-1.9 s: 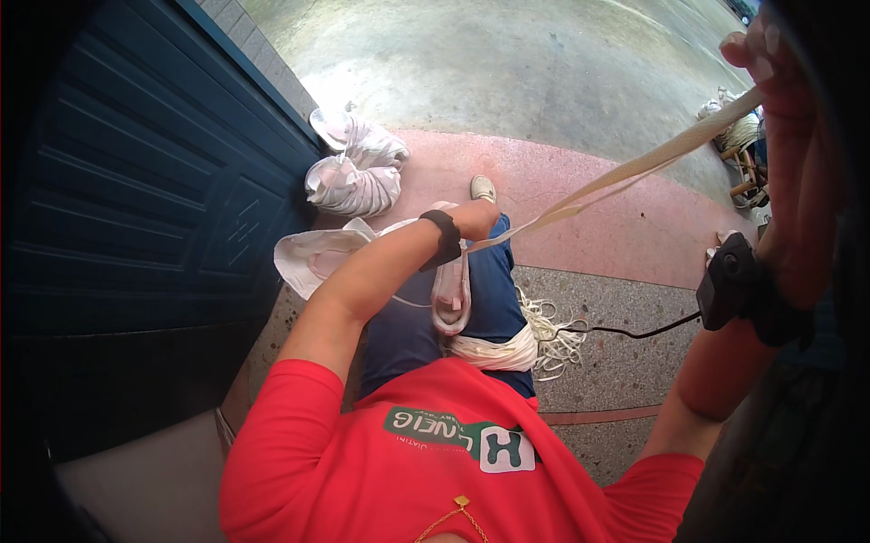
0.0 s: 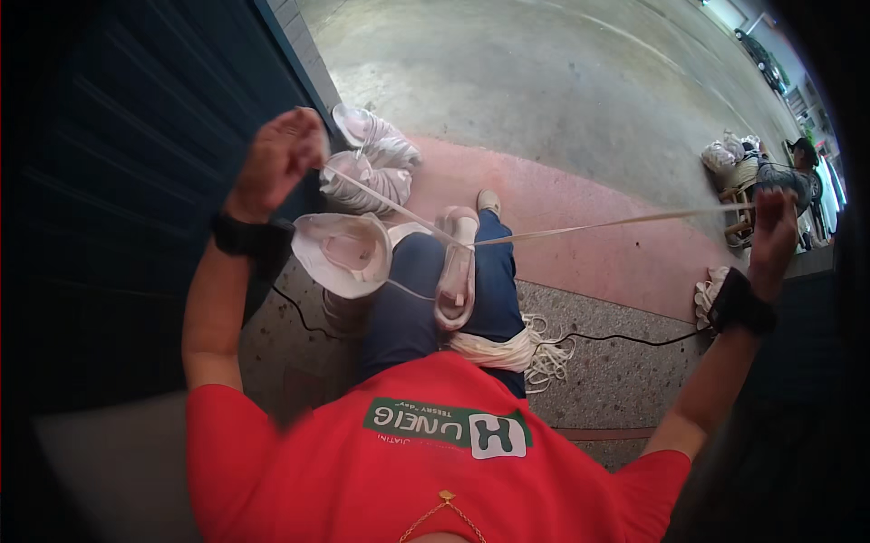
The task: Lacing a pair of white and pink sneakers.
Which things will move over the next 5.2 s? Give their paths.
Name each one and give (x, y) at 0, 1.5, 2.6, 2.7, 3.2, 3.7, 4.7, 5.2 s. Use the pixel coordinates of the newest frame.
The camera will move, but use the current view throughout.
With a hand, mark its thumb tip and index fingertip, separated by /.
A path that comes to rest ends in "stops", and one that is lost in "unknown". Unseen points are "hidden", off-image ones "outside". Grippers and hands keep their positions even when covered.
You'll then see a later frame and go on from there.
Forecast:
white shoelace: (469, 246) (466, 252) (472, 251) (473, 249) (481, 245) (516, 246) (464, 249) (489, 244)
left hand: (327, 159)/(343, 175) (447, 255)/(444, 257) (456, 250)/(458, 246) (462, 239)/(464, 236) (470, 247)/(475, 240) (492, 252)/(494, 233) (450, 238)/(452, 223) (456, 242)/(460, 232)
right hand: (790, 193)/(780, 187) (480, 264)/(482, 262) (485, 264)/(481, 263) (485, 265)/(482, 263) (480, 268)/(477, 266) (699, 228)/(699, 229) (462, 265)/(464, 264) (796, 221)/(789, 249)

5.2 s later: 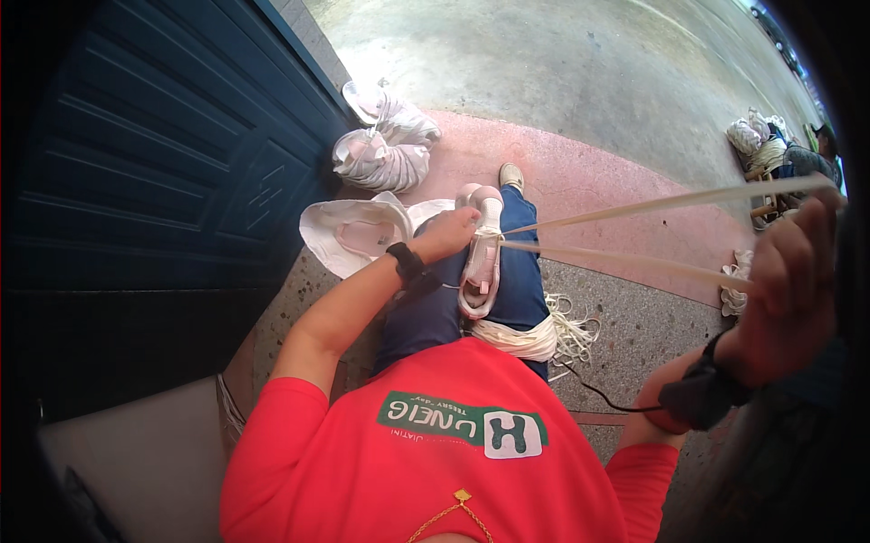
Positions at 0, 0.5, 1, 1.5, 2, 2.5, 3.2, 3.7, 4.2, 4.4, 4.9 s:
white shoelace: (508, 239) (532, 233) (487, 240) (485, 240) (484, 240) (489, 240) (487, 240) (518, 246) (543, 248) (533, 253) (488, 240)
left hand: (473, 225)/(477, 213) (521, 266)/(530, 263) (279, 145)/(294, 152) (460, 253)/(459, 263) (461, 249)/(456, 252) (469, 248)/(464, 248) (471, 252)/(473, 243) (507, 249)/(520, 227) (522, 244)/(523, 221) (499, 229)/(507, 216) (471, 234)/(475, 218)

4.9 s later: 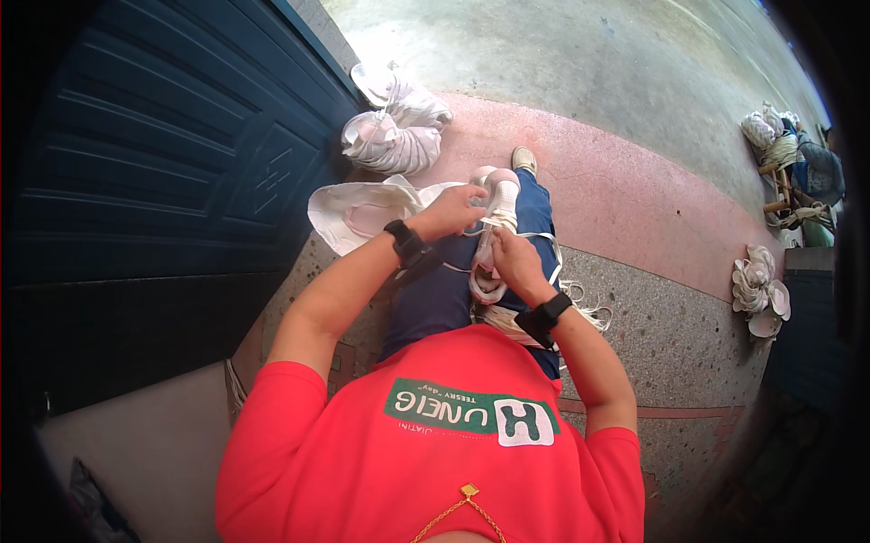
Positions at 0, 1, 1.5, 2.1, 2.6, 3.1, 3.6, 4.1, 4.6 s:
white shoelace: (499, 223) (525, 234) (535, 240) (498, 226) stops
left hand: (481, 217)/(485, 200) (482, 219)/(480, 219) (503, 238)/(503, 238) (295, 62)/(304, 73) (486, 230)/(481, 237) (487, 233)/(482, 235) (498, 237)/(495, 246) (498, 234)/(488, 230) (497, 235)/(489, 235)
right hand: (492, 244)/(494, 243) (792, 299)/(783, 300) (789, 296)/(781, 301) (497, 280)/(511, 287) (496, 274)/(504, 282) (496, 274)/(505, 282) (503, 265)/(511, 270) (520, 241)/(517, 227) (510, 241)/(513, 232)

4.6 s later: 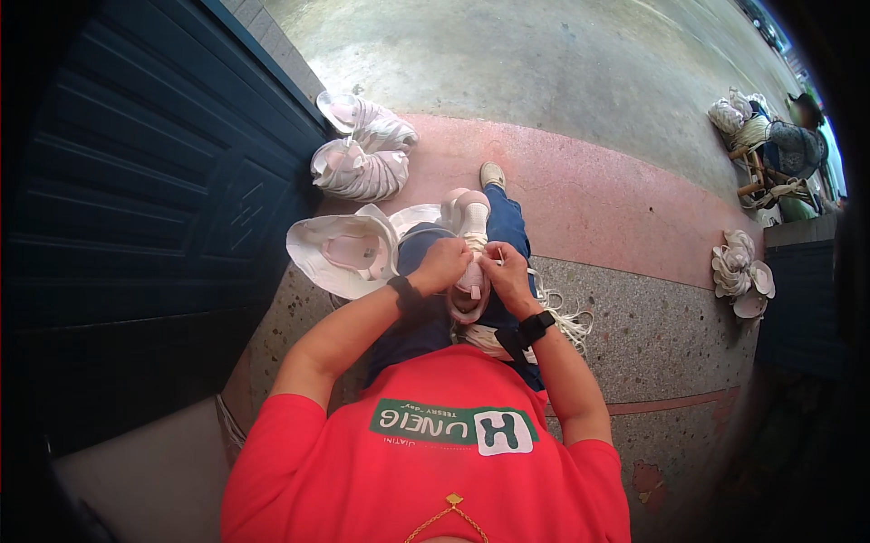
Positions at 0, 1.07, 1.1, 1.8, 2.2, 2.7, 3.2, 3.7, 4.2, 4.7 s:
left hand: (471, 256)/(464, 256) (390, 91)/(400, 101) (388, 92)/(399, 101) (443, 243)/(453, 217) (472, 254)/(471, 223) (246, 233)/(241, 215) (401, 253)/(404, 238) (454, 272)/(447, 267) (450, 270)/(444, 268) (410, 234)/(414, 236)
right hand: (484, 261)/(486, 251) (501, 263)/(499, 262) (499, 263)/(497, 262) (483, 258)/(481, 257) (477, 263)/(476, 252) (528, 238)/(528, 231) (637, 268)/(642, 258) (501, 274)/(498, 271) (513, 273)/(510, 273) (553, 237)/(551, 225)

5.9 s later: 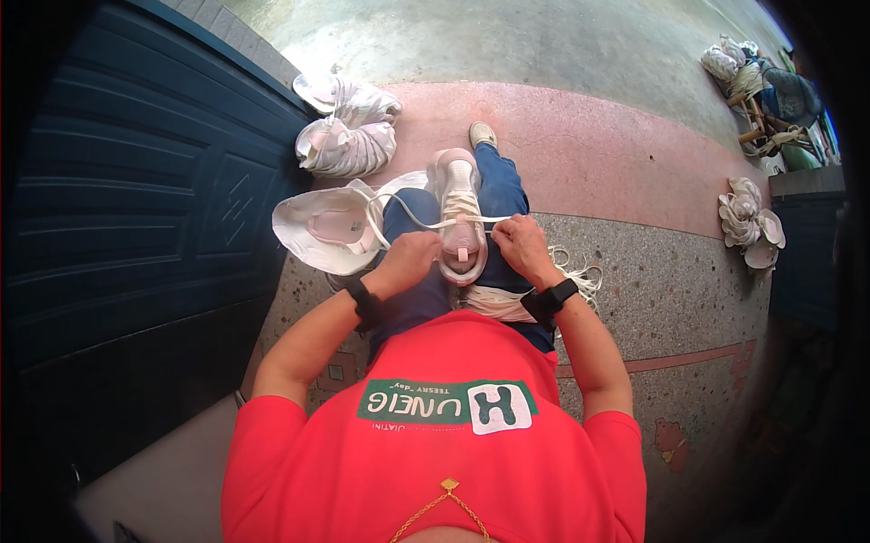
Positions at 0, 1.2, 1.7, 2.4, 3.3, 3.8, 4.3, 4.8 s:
white shoelace: (461, 214) (467, 210) (472, 213) (458, 217) (481, 208) (460, 207) stops
left hand: (438, 254)/(439, 249) (427, 246)/(428, 241) (397, 226)/(402, 222) (427, 171)/(437, 145) (437, 262)/(437, 244) (431, 261)/(436, 238) stops
right hand: (496, 235)/(498, 236) (485, 289)/(486, 289) (481, 277)/(485, 272) (617, 181)/(626, 170) (691, 200)/(682, 200) (478, 211)/(478, 207) (487, 228)/(492, 225) (475, 210)/(476, 206)

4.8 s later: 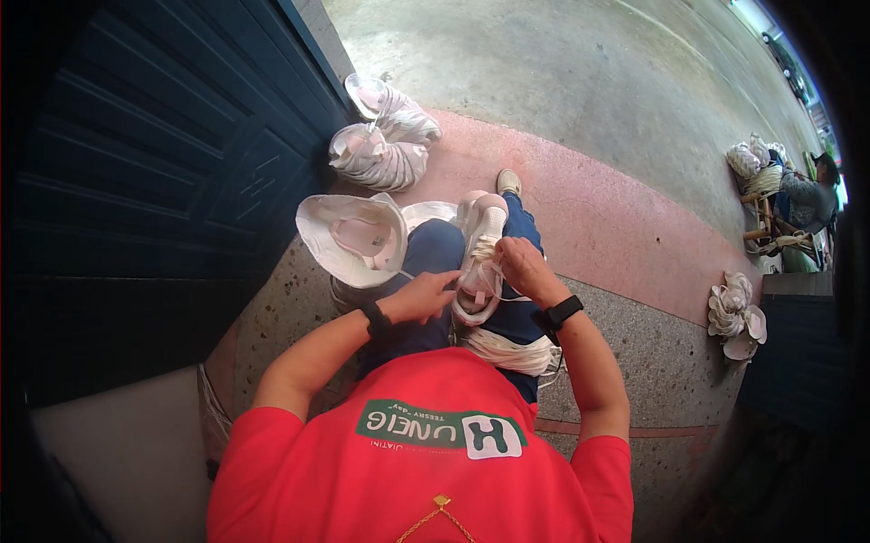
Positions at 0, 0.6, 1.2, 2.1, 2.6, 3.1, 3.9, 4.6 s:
white shoelace: (485, 251) (486, 252) (494, 253) (500, 255) (512, 258) (512, 262) (493, 256) (491, 252)
left hand: (454, 298)/(461, 274) (454, 297)/(461, 277) (453, 297)/(460, 276) (455, 297)/(462, 278) (455, 297)/(460, 279) (465, 249)/(467, 242) (487, 235)/(478, 234) (478, 239)/(467, 241)
right hand: (500, 259)/(502, 255) (501, 257)/(499, 247) (514, 242)/(518, 232) (527, 231)/(527, 241) (600, 222)/(598, 240) (614, 287)/(618, 289) (495, 275)/(506, 260) (492, 279)/(502, 264)

